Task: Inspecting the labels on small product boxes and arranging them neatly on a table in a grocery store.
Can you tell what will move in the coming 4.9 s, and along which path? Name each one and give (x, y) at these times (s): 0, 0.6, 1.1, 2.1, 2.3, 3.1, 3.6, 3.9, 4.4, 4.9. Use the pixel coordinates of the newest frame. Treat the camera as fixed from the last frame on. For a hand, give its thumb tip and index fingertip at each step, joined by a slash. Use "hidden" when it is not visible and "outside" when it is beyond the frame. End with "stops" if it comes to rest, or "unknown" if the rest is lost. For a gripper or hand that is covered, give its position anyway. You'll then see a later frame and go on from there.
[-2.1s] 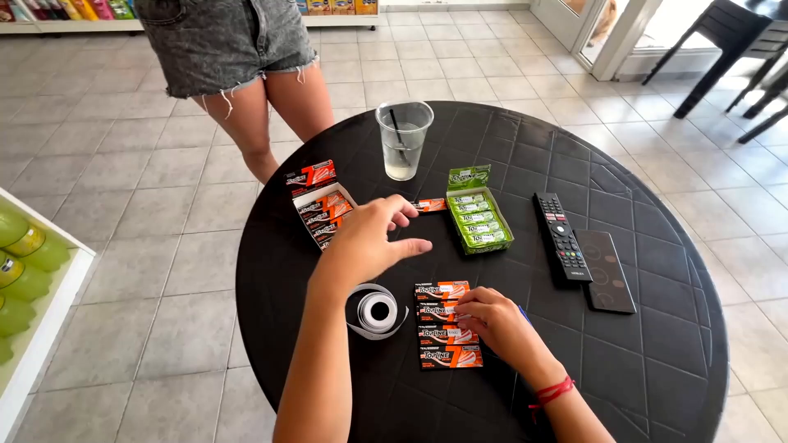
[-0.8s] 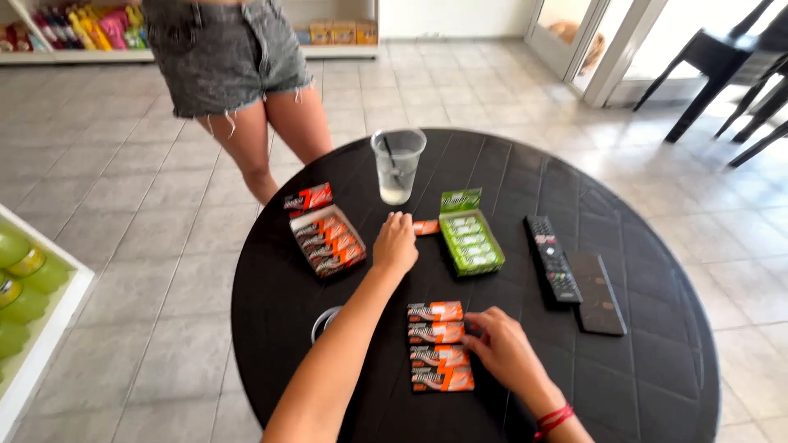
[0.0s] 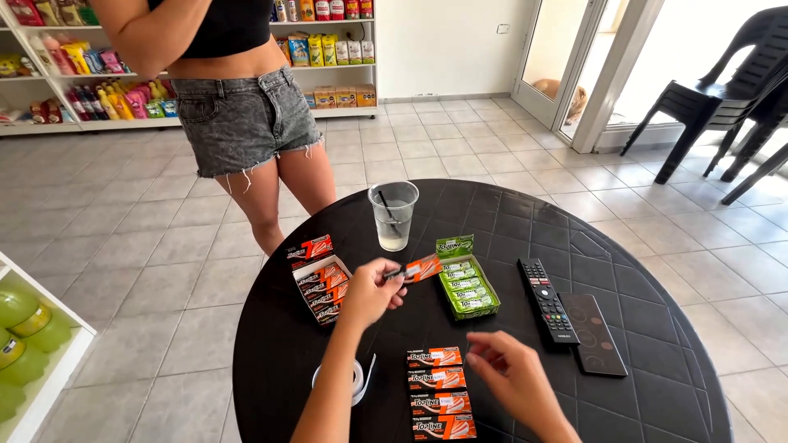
orange and black Topline gum pack: (415, 269) (466, 337) (468, 345) (467, 345) (465, 347) (464, 345) (466, 314) (462, 314) stops
left hand: (402, 277)/(405, 274) (448, 344)/(452, 324) (456, 369)/(452, 335) (433, 388)/(440, 333) (431, 389)/(438, 336) (432, 384)/(443, 331) (428, 340)/(426, 298) stops
right hand: (470, 359)/(466, 339) (506, 358)/(512, 302) (515, 377)/(518, 322) (534, 374)/(526, 326) (533, 377)/(524, 329) (532, 371)/(529, 323) (527, 337)/(527, 299) (523, 337)/(524, 297) stops

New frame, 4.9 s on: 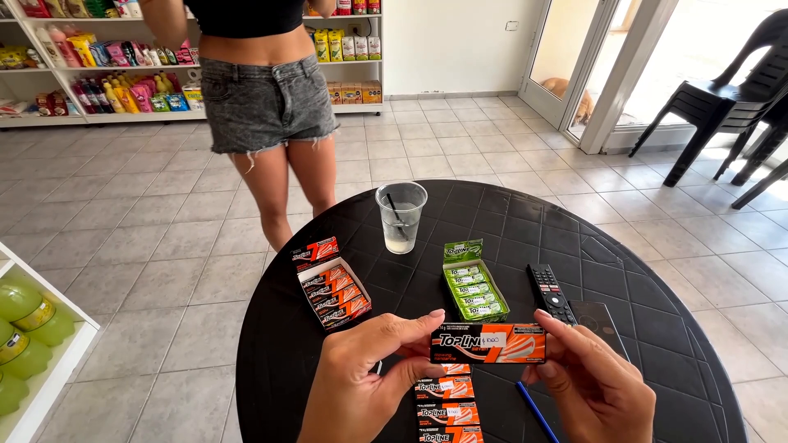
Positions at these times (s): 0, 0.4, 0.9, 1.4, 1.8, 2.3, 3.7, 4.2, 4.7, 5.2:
orange and black Topline gum pack: (488, 343) (487, 343) (486, 343) (486, 343) (486, 343) (488, 344) (481, 380) (486, 391) (497, 371) (503, 350)
left hand: (443, 360)/(442, 318) (443, 362)/(441, 319) (442, 360)/(440, 318) (442, 362)/(440, 318) (440, 360)/(439, 318) (444, 364)/(443, 320) (483, 382)/(494, 343) (520, 429)/(518, 374) (501, 400)/(497, 353) (469, 372)/(460, 323)
right hand: (541, 360)/(545, 316) (538, 359)/(541, 315) (538, 361)/(542, 314) (537, 360)/(542, 314) (537, 360)/(542, 313) (539, 360)/(543, 316) (490, 407)/(508, 342) (517, 381)/(513, 344) (526, 383)/(534, 339) (537, 375)/(549, 325)

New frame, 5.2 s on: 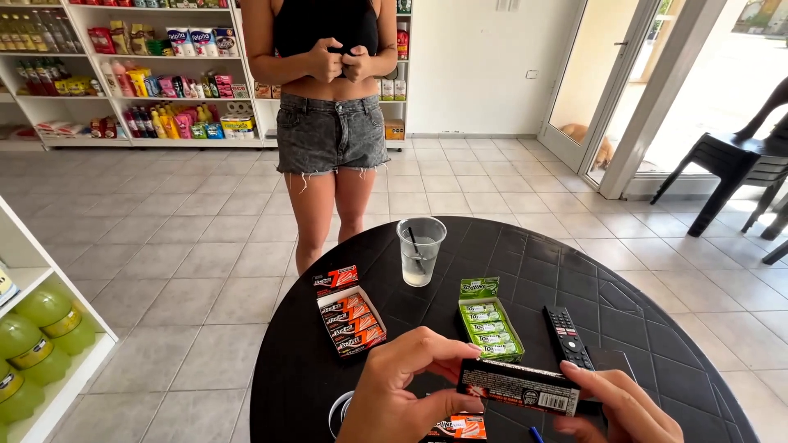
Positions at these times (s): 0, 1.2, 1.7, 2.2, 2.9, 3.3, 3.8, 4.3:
right hand: (552, 416)/(565, 366) (561, 404)/(560, 361) (562, 405)/(560, 363) (561, 405)/(561, 363) stops

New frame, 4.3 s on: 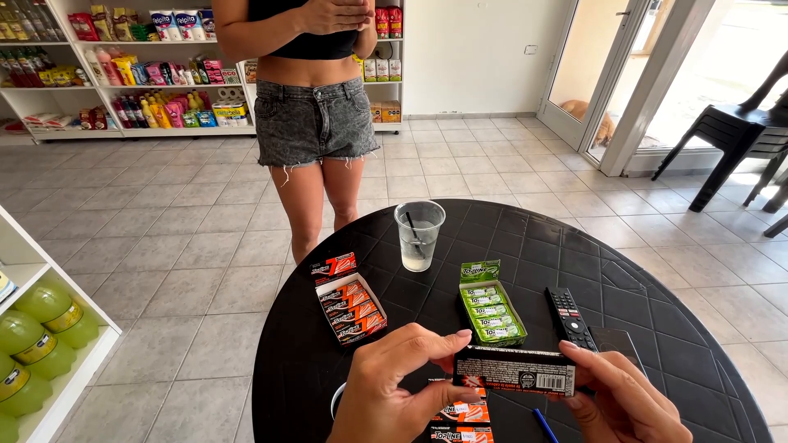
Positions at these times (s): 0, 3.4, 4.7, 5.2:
orange and black Topline gum pack: (515, 370) (491, 350) (491, 331) (491, 334)
left hand: (483, 392)/(471, 338) (486, 372)/(481, 332) (486, 336)/(483, 311) (488, 347)/(481, 318)
right hand: (561, 389)/(563, 346) (704, 338)/(742, 349) (499, 355)/(520, 302) (491, 349)/(502, 346)

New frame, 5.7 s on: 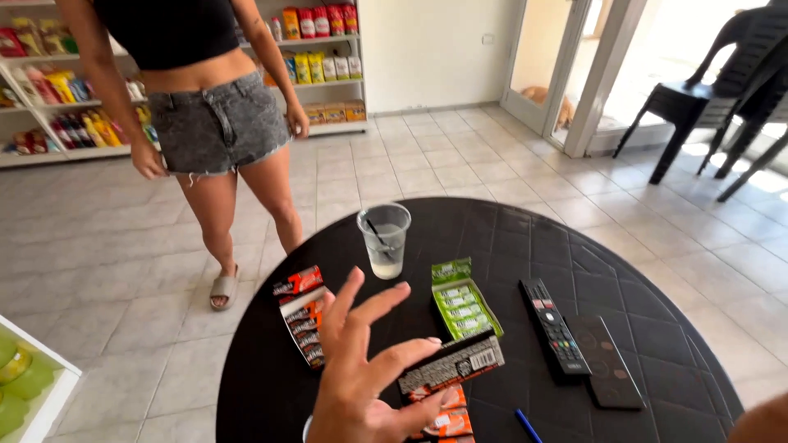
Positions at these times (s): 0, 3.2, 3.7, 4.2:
orange and black Topline gum pack: (451, 365) (510, 384) (531, 430) (519, 427)
right hand: (726, 346)/(749, 393) (520, 413)/(557, 365) (519, 440)/(573, 408) (495, 441)/(528, 395)

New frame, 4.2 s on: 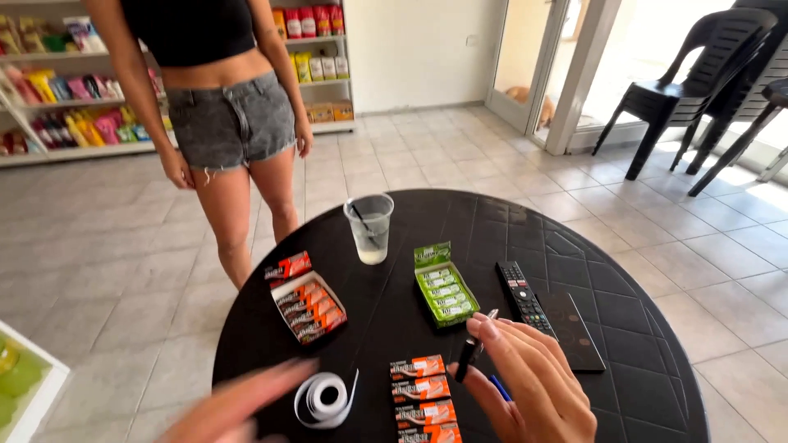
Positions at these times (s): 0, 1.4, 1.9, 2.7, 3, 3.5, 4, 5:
orange and black Topline gum pack: (472, 348) (423, 392) (426, 399) stops
left hand: (353, 416)/(347, 344) (397, 389)/(394, 359) (395, 377)/(389, 355) outside/(405, 370) outside/(406, 371) outside/(402, 370) outside/(414, 370) outside/(413, 376)
right hand: (458, 373)/(482, 328) (445, 420)/(444, 387) (466, 375)/(453, 357) outside/(440, 369) outside/(440, 374) (448, 436)/(445, 372) (449, 438)/(446, 379) outside/(455, 376)

